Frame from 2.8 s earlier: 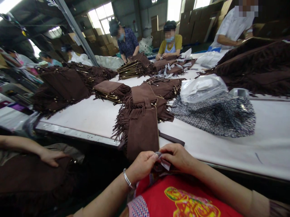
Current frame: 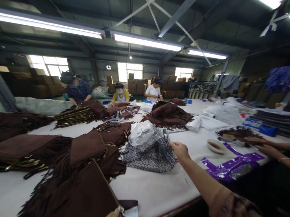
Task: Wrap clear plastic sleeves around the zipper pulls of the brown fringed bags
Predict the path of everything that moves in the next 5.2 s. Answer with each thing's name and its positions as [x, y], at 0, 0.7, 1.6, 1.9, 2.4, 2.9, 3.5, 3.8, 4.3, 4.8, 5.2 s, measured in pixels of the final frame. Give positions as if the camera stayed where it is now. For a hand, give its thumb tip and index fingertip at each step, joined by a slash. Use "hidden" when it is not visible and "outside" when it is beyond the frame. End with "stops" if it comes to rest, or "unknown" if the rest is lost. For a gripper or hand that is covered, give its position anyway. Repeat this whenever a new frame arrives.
brown fringed bag with strap: hidden [82, 216] outside outside outside [81, 216] [76, 216] outside outside outside outside
right hand: [169, 143]/[170, 147] [148, 190]/[150, 197] outside outside outside outside outside outside outside outside outside

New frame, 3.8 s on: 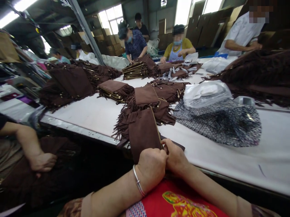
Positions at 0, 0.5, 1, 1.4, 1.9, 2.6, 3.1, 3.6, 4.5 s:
left hand: [162, 158]/[163, 160] [158, 165]/[157, 169] [157, 168]/[157, 169] [158, 168]/[157, 169] [159, 167]/[157, 171] [158, 166]/[157, 169] [160, 159]/[159, 167] [158, 152]/[157, 160] [156, 152]/[155, 160]
right hand: [164, 153]/[161, 146] [162, 150]/[156, 152] [160, 152]/[161, 159] [159, 160]/[160, 161] [165, 150]/[159, 150] [162, 155]/[163, 157] [166, 156]/[166, 160] [170, 164]/[161, 158] [162, 153]/[158, 154]

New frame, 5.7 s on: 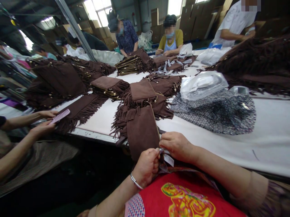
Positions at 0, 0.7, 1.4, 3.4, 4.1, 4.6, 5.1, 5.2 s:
brown fringed bag with strap: [142, 131] [140, 130] [140, 130] [132, 116] stops
brown fringed bag with strap: [142, 92] [142, 92] [142, 92] [142, 89] [122, 119] [138, 125] [151, 97] [154, 100]
left hand: [159, 148]/[157, 157] [156, 144]/[156, 152] [148, 142]/[150, 150] [137, 91]/[132, 91] [104, 110]/[116, 100] [138, 108]/[146, 106] [162, 117]/[163, 112] [158, 130]/[160, 128]
right hand: [163, 146]/[164, 150] [170, 142]/[162, 136] [176, 143]/[171, 140] unknown

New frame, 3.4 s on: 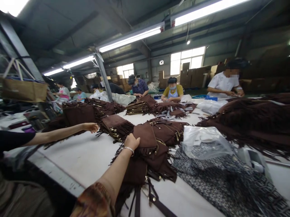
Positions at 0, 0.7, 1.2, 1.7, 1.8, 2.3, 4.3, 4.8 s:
brown fringed bag with strap: [145, 137] hidden outside [147, 160] [151, 162] [150, 164] hidden [148, 166]
left hand: [139, 139]/[134, 137] [86, 213]/[106, 186] [129, 184]/[138, 183] [160, 186]/[162, 178] [155, 207]/[159, 202] outside unknown

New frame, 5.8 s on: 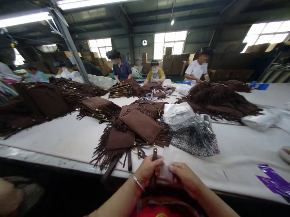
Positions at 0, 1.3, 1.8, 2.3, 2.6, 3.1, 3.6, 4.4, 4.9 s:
clear plastic sleeve: [167, 166] [168, 187] [169, 179] [169, 172] [169, 174] [165, 179] [164, 172] [165, 172] [161, 168]
right hand: [168, 165]/[171, 175] [165, 174]/[167, 179] unknown

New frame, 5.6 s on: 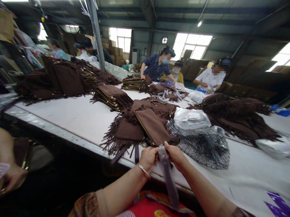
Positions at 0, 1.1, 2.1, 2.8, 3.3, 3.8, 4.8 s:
clear plastic sleeve: [167, 169] [153, 168] [151, 165] [154, 157] hidden hidden [156, 160]
left hand: [160, 148]/[158, 152] [158, 160]/[159, 165] [156, 166]/[154, 174] [155, 166]/[152, 171] unknown
right hand: [163, 144]/[164, 153] [161, 149]/[163, 151] [154, 164]/[155, 166] [201, 139]/[198, 135] [231, 136]/[227, 141] [230, 158]/[229, 160] [153, 164]/[157, 174]

